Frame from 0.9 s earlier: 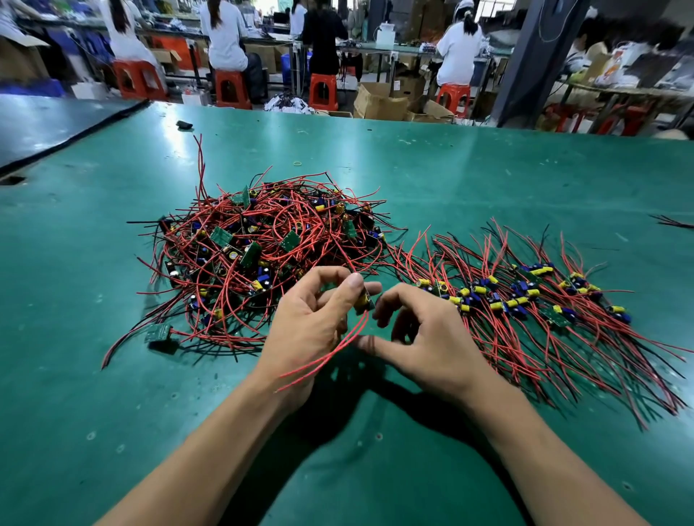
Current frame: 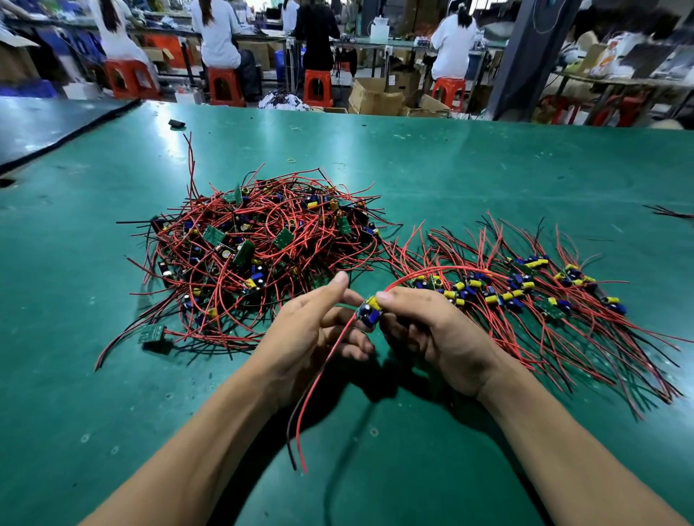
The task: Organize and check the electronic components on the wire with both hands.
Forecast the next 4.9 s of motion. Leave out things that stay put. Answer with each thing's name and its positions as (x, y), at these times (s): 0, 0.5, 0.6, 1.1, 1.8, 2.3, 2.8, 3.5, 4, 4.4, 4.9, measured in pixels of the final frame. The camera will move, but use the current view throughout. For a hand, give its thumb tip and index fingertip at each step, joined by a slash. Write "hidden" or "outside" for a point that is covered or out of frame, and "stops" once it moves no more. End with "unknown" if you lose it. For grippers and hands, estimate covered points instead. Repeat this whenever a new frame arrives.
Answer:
small circuit board with red wires: (370, 312) (371, 324) (372, 327) (373, 342) (365, 351) (358, 340) (356, 345) (353, 342) (356, 346) stops
left hand: (355, 280)/(364, 303) (375, 306)/(377, 315) (376, 310)/(383, 316) (377, 330)/(385, 326) (381, 333)/(390, 336) (372, 321)/(383, 330) (374, 326)/(380, 339) (367, 323)/(374, 330) (372, 324)/(380, 337) stops
right hand: (373, 294)/(384, 315) (371, 304)/(363, 301) (370, 301)/(369, 307) (377, 291)/(375, 298) (366, 310)/(372, 314) (389, 270)/(406, 284) (432, 246)/(432, 268) (393, 269)/(384, 285) (393, 275)/(400, 278) (428, 257)/(438, 257) (434, 257)/(440, 261)

